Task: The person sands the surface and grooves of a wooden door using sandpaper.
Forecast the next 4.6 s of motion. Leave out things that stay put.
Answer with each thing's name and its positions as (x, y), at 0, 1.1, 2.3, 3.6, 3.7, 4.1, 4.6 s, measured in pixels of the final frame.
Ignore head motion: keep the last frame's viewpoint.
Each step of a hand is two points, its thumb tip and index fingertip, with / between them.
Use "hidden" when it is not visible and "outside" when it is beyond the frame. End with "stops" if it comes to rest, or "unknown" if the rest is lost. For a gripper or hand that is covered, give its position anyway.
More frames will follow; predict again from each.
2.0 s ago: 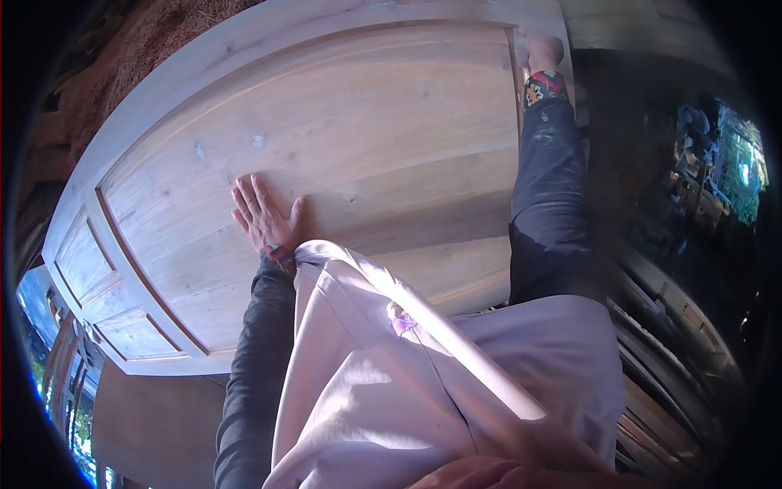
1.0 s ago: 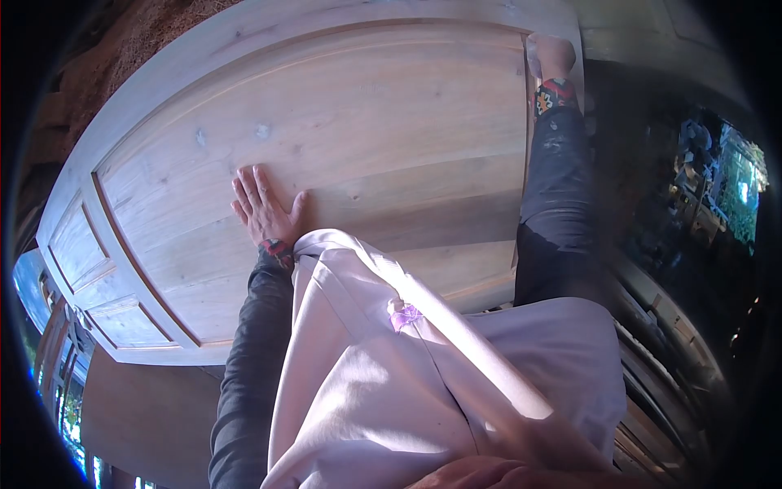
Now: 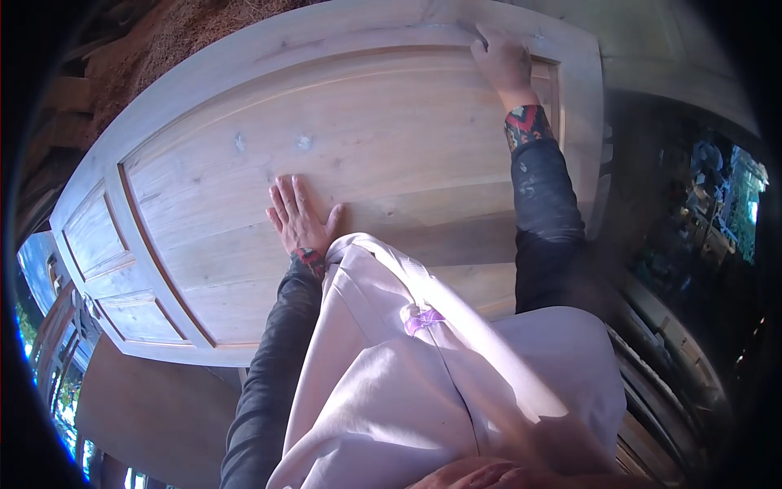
dark folded sandpaper: (478, 35) (543, 26) (436, 16) (190, 84) (270, 22) outside (528, 36)
right hand: (477, 37)/(478, 24) (517, 26)/(517, 21) (441, 40)/(438, 30) (198, 93)/(194, 86) (283, 36)/(278, 26) (371, 19)/(374, 15) (518, 47)/(516, 32)

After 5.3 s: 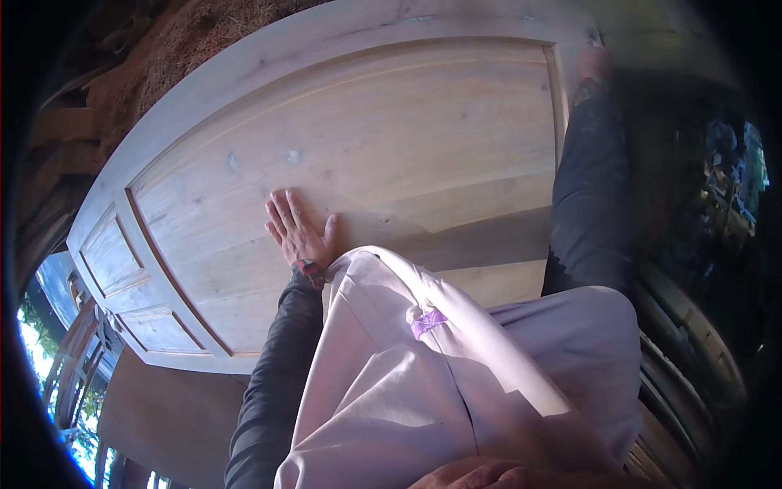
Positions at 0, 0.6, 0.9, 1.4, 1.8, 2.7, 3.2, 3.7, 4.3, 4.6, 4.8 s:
dark folded sandpaper: (594, 37) (596, 29) (609, 58) (488, 47) (365, 65) (331, 96) (358, 126) (375, 121) (467, 95) (375, 91) (247, 145)
right hand: (573, 35)/(570, 31) (569, 29)/(569, 32) (557, 49)/(563, 53) (485, 59)/(482, 50) (382, 71)/(382, 70) (335, 114)/(325, 105) (374, 143)/(363, 129) (390, 136)/(380, 120) (455, 111)/(451, 95) (374, 117)/(372, 104) (260, 157)/(256, 148)

